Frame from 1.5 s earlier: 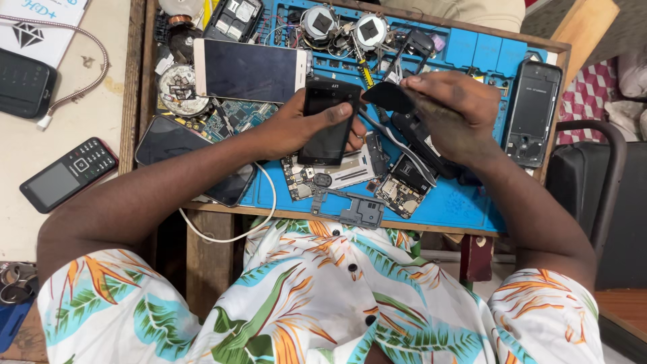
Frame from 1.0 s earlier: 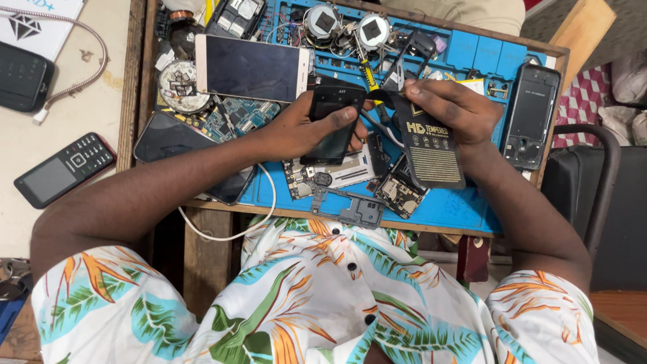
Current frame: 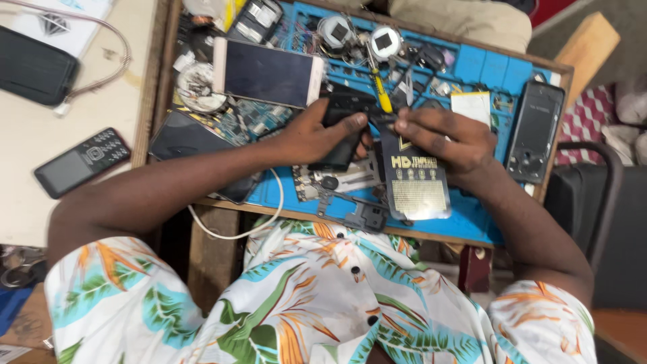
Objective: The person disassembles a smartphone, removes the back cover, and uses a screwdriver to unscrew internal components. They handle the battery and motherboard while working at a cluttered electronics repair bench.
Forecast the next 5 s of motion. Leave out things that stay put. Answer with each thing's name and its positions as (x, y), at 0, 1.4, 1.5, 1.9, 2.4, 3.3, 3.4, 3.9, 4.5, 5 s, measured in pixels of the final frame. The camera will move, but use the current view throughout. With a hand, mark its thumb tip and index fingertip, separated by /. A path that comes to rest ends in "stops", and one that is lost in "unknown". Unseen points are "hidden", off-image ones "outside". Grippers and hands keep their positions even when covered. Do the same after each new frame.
black smartphone body frame: (342, 131) (348, 133) (347, 133) (349, 128) (349, 127) (348, 119) (348, 120) (341, 135) (360, 130) (348, 127)
black tempered-glass backing sheet: (414, 170) (417, 178) (412, 179) (403, 176) (402, 173) (405, 156) (412, 143) (388, 133) (387, 110) (399, 132)
left hand: (363, 120)/(369, 129) (370, 127)/(373, 133) (368, 126)/(372, 133) (370, 126)/(369, 131) (368, 126)/(368, 131) (366, 127)/(364, 136) (366, 127)/(364, 138) (372, 151)/(376, 137) (380, 144)/(378, 150) (371, 140)/(371, 146)
right hand: (403, 150)/(400, 124) (396, 143)/(388, 119) (392, 145)/(385, 122) (390, 148)/(380, 122) (386, 145)/(376, 118) (380, 131)/(371, 106) (383, 122)/(372, 103) (377, 121)/(367, 105) (395, 120)/(368, 106) (389, 132)/(376, 103)

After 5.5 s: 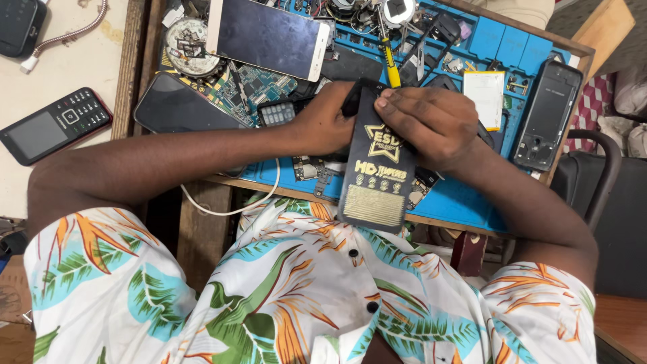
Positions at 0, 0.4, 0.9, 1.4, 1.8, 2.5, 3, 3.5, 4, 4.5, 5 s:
black smartphone body frame: (354, 99) (357, 105) (359, 112) (359, 108) (363, 108) (372, 112) (366, 113) (369, 110) (367, 108) (365, 111) (364, 117)
black tempered-glass backing sheet: (379, 164) (406, 168) (425, 157) (439, 134) (454, 105) (480, 97) (431, 178) (469, 174) (413, 181) (416, 182) (424, 182)
left hand: (377, 116)/(375, 106) (370, 118)/(376, 112) (371, 122)/(374, 121) (372, 119)/(373, 120) (380, 120)/(383, 123) (374, 125)/(383, 123) (371, 126)/(381, 112) (378, 120)/(390, 100) (377, 122)/(387, 96) (375, 123)/(385, 98) (367, 133)/(385, 104)
right hand: (378, 121)/(378, 100) (381, 129)/(384, 107) (383, 115)/(387, 95) (389, 122)/(391, 96) (397, 112)/(386, 85) (403, 95)/(399, 80) (400, 130)/(393, 114) (414, 133)/(408, 111) (390, 125)/(383, 112) (395, 132)/(386, 116) (385, 139)/(379, 116)

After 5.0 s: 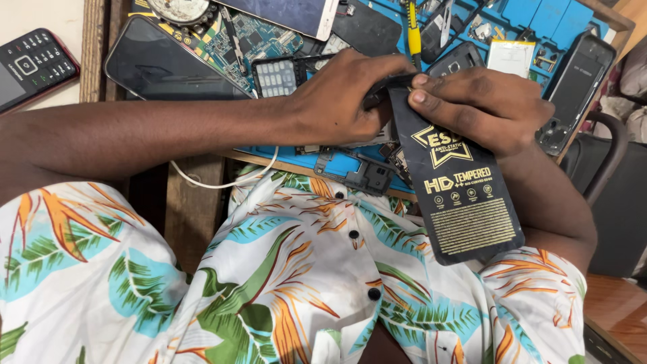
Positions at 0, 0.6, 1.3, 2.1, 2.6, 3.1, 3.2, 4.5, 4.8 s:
black smartphone body frame: (384, 89) (390, 98) (390, 104) (392, 89) (434, 1) (423, 7) (422, 7) (406, 11) (390, 15)
black tempered-glass backing sheet: (457, 177) (514, 150) (461, 193) (504, 86) outside (536, 3) (541, 4) (554, 20) (533, 24)
phone LCD screen with silver back: hidden hidden hidden hidden (436, 4) (425, 9) (424, 9) (408, 16) (392, 21)
left hand: (385, 108)/(412, 75) (392, 115)/(407, 91) (389, 132)/(410, 94) (399, 127)/(399, 97) outside outside outside (423, 47)/(408, 11) (409, 32)/(393, 30)
right hand: (413, 121)/(413, 93) (439, 134)/(436, 88) (434, 133)/(427, 112) (412, 90)/(432, 67) (489, 7)/outside (473, 23)/outside (475, 34)/outside (464, 35)/(440, 39) (441, 58)/(443, 41)

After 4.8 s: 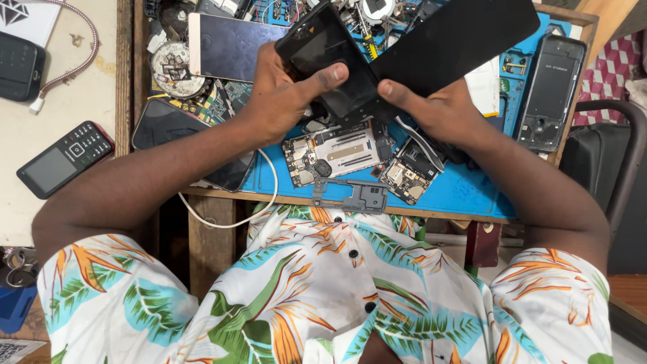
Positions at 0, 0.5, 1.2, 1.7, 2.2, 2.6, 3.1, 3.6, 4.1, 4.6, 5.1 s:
black smartphone body frame: (332, 64) (339, 87) (345, 95) (353, 111) (351, 129) (340, 136) (347, 77) (353, 105) (351, 38) (337, 64) (355, 94)
black tempered-glass backing sheet: (455, 42) (451, 55) (451, 60) (435, 64) (414, 64) (394, 76) (452, 24) (435, 54) (457, 39) (424, 52) (426, 64)
phone LCD screen with silver back: (335, 68) (341, 90) (347, 98) (355, 113) (351, 129) (343, 136) (350, 78) (356, 106) (358, 44) (341, 72) (358, 101)
left hand: (344, 73)/(338, 74) (351, 95)/(342, 79) (352, 107)/(335, 68) (365, 123)/(361, 108) (360, 138)/(357, 116) (346, 147)/(337, 128) (350, 96)/(339, 72) (350, 121)/(345, 95) (343, 44)/(348, 49) (345, 54)/(342, 66) (364, 91)/(355, 97)
right hand: (385, 86)/(387, 72) (385, 91)/(389, 86) (386, 92)/(390, 92) (382, 88)/(385, 79) (376, 90)/(377, 81) (368, 110)/(367, 95) (397, 61)/(402, 49) (385, 101)/(390, 81) (401, 59)/(398, 46) (395, 67)/(391, 56) (391, 76)/(388, 70)

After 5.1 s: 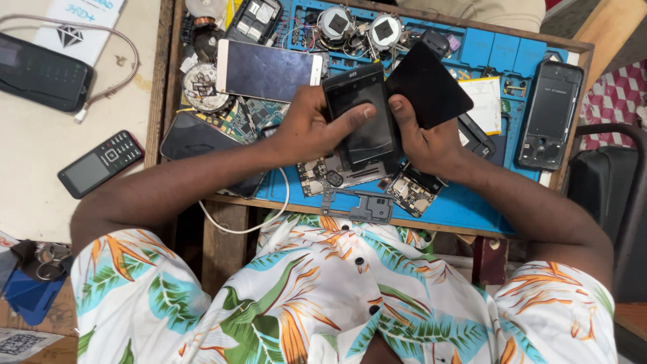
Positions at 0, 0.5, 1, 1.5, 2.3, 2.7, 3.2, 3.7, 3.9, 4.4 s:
black smartphone body frame: (361, 115) (369, 145) (367, 167) (357, 173) (338, 124) (348, 119) (343, 110) (339, 97) stops
black tempered-glass backing sheet: (425, 89) (430, 84) (396, 109) (405, 109) (412, 60) (401, 54) (413, 52) (451, 42) (473, 41) (434, 189)
phone LCD screen with silver back: (364, 121) (371, 152) (370, 172) (366, 176) (354, 132) (361, 126) (383, 113) (428, 100) (431, 95) (393, 99)
left hand: (368, 113)/(361, 118) (379, 145)/(367, 148) (381, 169)/(366, 165) (379, 172)/(365, 169) (365, 123)/(360, 125) (368, 118)/(363, 118) (363, 107)/(359, 106) (352, 98)/(350, 87) (352, 96)/(347, 75) (345, 92)/(349, 75)
right hand: (393, 99)/(391, 94) (398, 93)/(395, 99) (384, 113)/(401, 121) (381, 119)/(386, 114) (408, 94)/(405, 84) (386, 113)/(391, 76) (408, 100)/(414, 64) (453, 85)/(459, 40) (466, 85)/(486, 35) (427, 151)/(439, 143)

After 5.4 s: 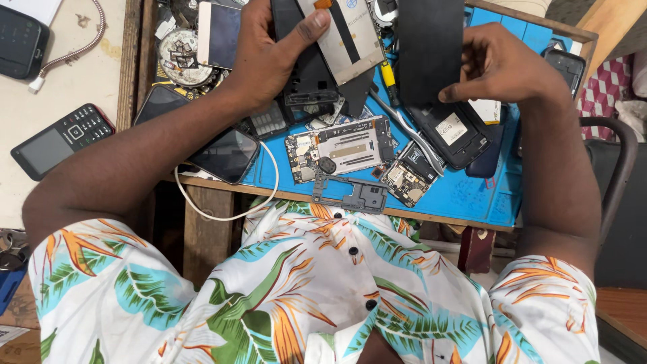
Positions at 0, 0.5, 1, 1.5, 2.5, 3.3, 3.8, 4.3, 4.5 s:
black smartphone body frame: (301, 56) (301, 53) (323, 62) (287, 39) hidden (282, 49) (282, 10) stops
black tempered-glass backing sheet: (431, 51) (399, 53) (399, 53) (399, 53) (427, 49) (441, 116) stops
phone LCD screen with silver back: (344, 35) (343, 35) (434, 46) (445, 95) (415, 107) stops
left hand: (318, 25)/(321, 18) (312, 19)/(306, 5) (335, 44)/(335, 30) (283, 2)/(304, 10) unknown
right hand: (442, 99)/(434, 75) (433, 63)/(443, 22) (460, 56)/(462, 35) (477, 85)/(461, 71) (469, 44)/(476, 42) (443, 59)/(447, 47) (421, 61)/(436, 39) (436, 52)/(439, 49) (441, 49)/(443, 50)

